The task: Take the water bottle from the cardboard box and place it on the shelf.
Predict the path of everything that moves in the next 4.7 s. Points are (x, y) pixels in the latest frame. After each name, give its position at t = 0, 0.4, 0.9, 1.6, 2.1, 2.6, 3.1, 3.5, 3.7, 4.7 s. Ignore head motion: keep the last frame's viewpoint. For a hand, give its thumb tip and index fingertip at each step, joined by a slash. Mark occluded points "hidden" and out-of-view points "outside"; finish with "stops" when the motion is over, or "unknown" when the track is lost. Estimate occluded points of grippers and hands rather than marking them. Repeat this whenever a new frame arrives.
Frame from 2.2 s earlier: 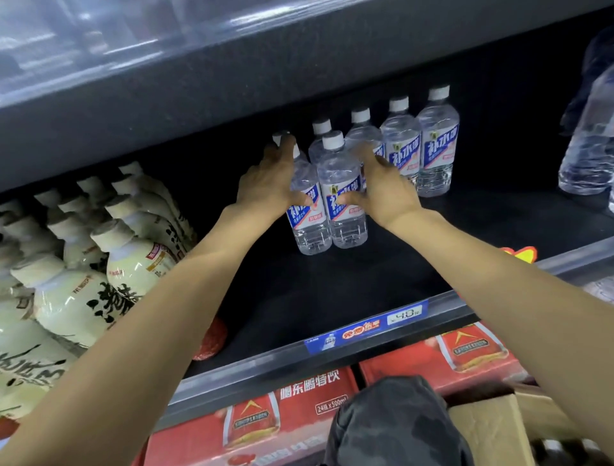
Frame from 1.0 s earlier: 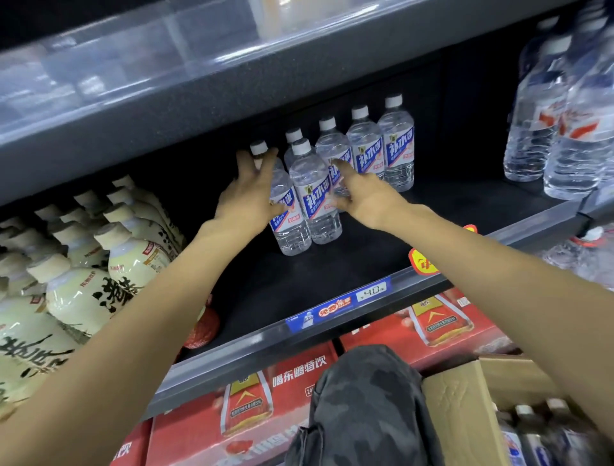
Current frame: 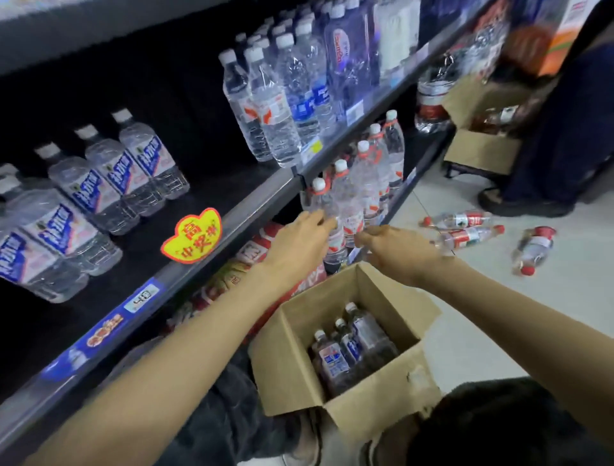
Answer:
clear water bottle with blue label: (333, 361) (333, 361) (333, 361) (337, 370) (336, 367) (336, 360) (316, 332) (291, 300) (257, 264) (89, 182)
clear water bottle with blue label: (370, 333) (370, 333) (370, 333) (355, 335) (352, 328) (355, 331) (351, 341) (342, 289) (330, 237) (127, 151)
left hand: (324, 238)/(330, 220) (328, 313)/(336, 301) (324, 354)/(331, 333) (317, 361)/(333, 335) (315, 361)/(331, 336) (326, 364)/(341, 329) (298, 338)/(314, 301) (284, 313)/(289, 256) (254, 274)/(249, 202) (116, 200)/(80, 143)
right hand: (366, 250)/(360, 240) (355, 306)/(348, 295) (349, 325)/(348, 300) (361, 336)/(338, 304) (366, 334)/(338, 295) (364, 337)/(345, 294) (361, 342)/(338, 302) (339, 296)/(323, 244) (330, 246)/(318, 185) (165, 174)/(123, 115)

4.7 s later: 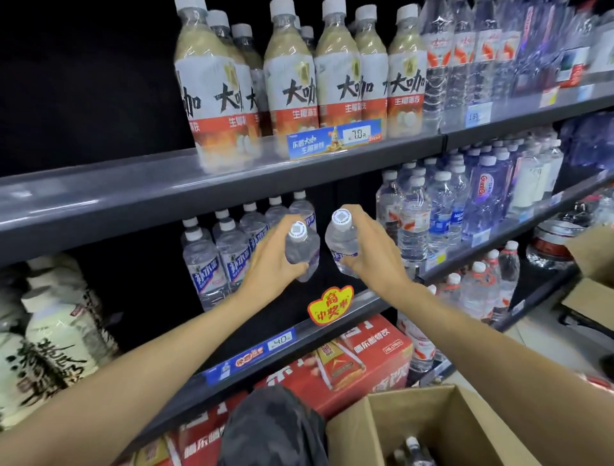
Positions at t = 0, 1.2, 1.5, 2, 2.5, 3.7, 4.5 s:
clear water bottle with blue label: (302, 251) (284, 254) (277, 253) (268, 250) (264, 251) (260, 257) (260, 257)
clear water bottle with blue label: (344, 243) (316, 246) (312, 245) (297, 241) (292, 240) (290, 242) (287, 247)
left hand: (306, 265)/(306, 224) (294, 227)/(282, 214) (279, 230)/(273, 218) (277, 219)/(262, 211) (273, 220)/(255, 213) (252, 234)/(242, 229) (385, 275)/(388, 262)
right hand: (342, 257)/(340, 215) (311, 251)/(320, 215) (313, 249)/(315, 215) (302, 243)/(302, 215) (299, 238)/(294, 211) (298, 247)/(298, 214) (460, 318)/(452, 304)

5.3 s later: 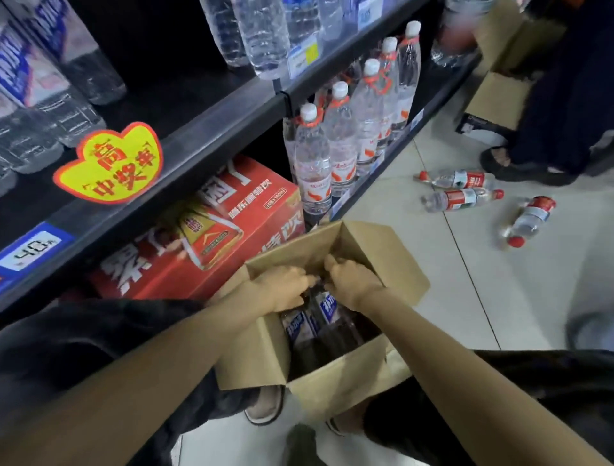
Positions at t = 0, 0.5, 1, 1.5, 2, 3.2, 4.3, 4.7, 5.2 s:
clear water bottle with blue label: (333, 312) (328, 326) (328, 315) (324, 285) (357, 208) (371, 203) (398, 174) (387, 170) (333, 64)
clear water bottle with blue label: hidden hidden hidden (327, 322) (327, 322) (324, 330) (326, 315) (324, 292) (246, 205)
left hand: (302, 296)/(310, 280) (296, 309)/(300, 300) (288, 311)/(287, 300) (288, 301)/(288, 295) (300, 289)/(307, 277) (309, 320)/(322, 290) (333, 327)/(319, 294) (329, 269)/(315, 252) (246, 143)/(209, 134)
right hand: (325, 280)/(328, 259) (310, 290)/(322, 270) (309, 292)/(317, 271) (312, 281)/(319, 254) (353, 216)/(367, 162) (365, 211)/(378, 183) (392, 187)/(410, 141) (378, 187)/(400, 120) (305, 86)/outside

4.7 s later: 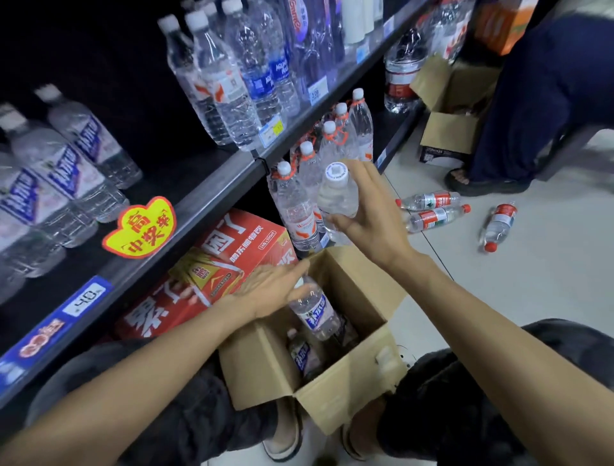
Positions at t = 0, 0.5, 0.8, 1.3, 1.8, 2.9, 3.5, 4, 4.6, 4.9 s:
clear water bottle with blue label: (339, 202) (286, 149) (232, 89) (181, 115) (162, 150) (147, 153) (134, 157) (131, 158) (122, 150) (122, 150)
clear water bottle with blue label: (314, 307) (225, 239) (61, 109) (85, 133) (94, 130) (60, 129) (37, 124) stops
left hand: (314, 287)/(301, 275) (232, 199)/(207, 197) (119, 79)/(92, 85) (128, 114)/(105, 116) (110, 96)/(86, 87) (62, 68)/(72, 90) (90, 102)/(75, 94) (84, 109)/(77, 88) (183, 151)/(190, 130) (252, 219)/(259, 202)
right hand: (332, 215)/(336, 168) (263, 160)/(267, 88) (192, 89)/outside (143, 113)/(130, 38) (121, 141)/(113, 84) (125, 162)/(112, 95) (118, 166)/(123, 116) (137, 167)/(135, 120) (250, 190)/(253, 175) (300, 252)/(299, 237)

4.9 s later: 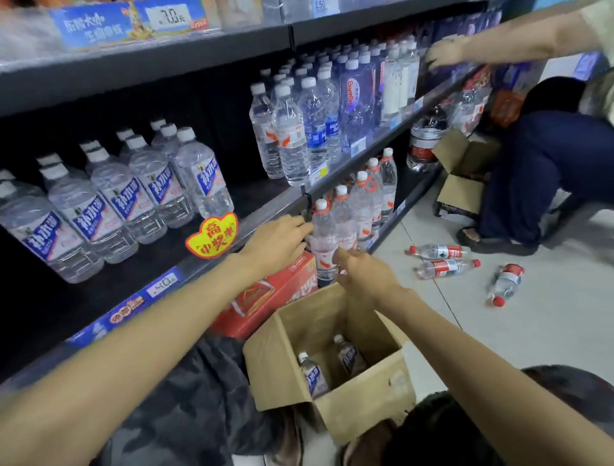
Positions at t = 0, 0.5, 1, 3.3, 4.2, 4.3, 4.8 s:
clear water bottle with blue label: (313, 377) (313, 377) (313, 377) (317, 378) (317, 364) (317, 363) (311, 342)
clear water bottle with blue label: (349, 356) (349, 356) (349, 356) (347, 370) (342, 360) (342, 361) (353, 364)
left hand: (304, 240)/(310, 228) (314, 317)/(321, 307) (320, 347)/(326, 336) (312, 373)/(323, 362) (308, 357)/(324, 342) (306, 356)/(322, 340) (298, 335)/(319, 317)
right hand: (338, 273)/(337, 260) (339, 322)/(339, 312) (335, 348)/(332, 332) (325, 346)/(333, 340) (325, 349)/(320, 344) (329, 352)/(323, 343) (336, 343)/(328, 332)

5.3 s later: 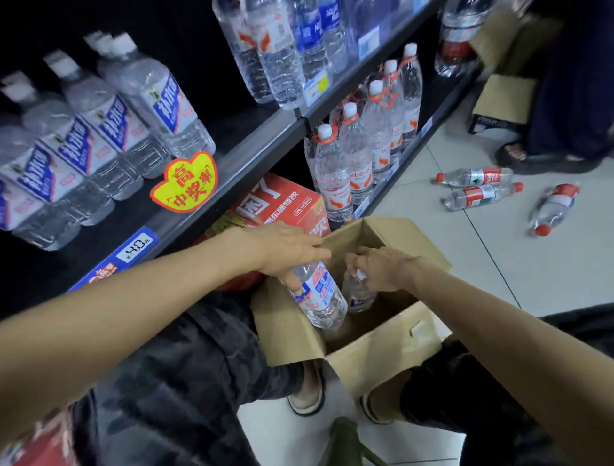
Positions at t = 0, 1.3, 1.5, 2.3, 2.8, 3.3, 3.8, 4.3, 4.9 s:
clear water bottle with blue label: (315, 290) outside outside (49, 196) (62, 184) (72, 167) (84, 157) (81, 153) (55, 152)
clear water bottle with blue label: (359, 286) outside outside (60, 162) (90, 158) (106, 141) (116, 132) (107, 129) (86, 108)
left hand: (301, 286)/(326, 254) outside outside (57, 194)/(32, 145) (71, 174)/(50, 126) (91, 156)/(34, 90) (98, 140)/(56, 99) (93, 147)/(58, 99) outside
right hand: (356, 277)/(354, 268) outside outside (37, 115)/(45, 97) (80, 152)/(39, 95) (114, 131)/(48, 65) (128, 123)/(62, 60) (113, 126)/(57, 66) (25, 167)/(9, 149)

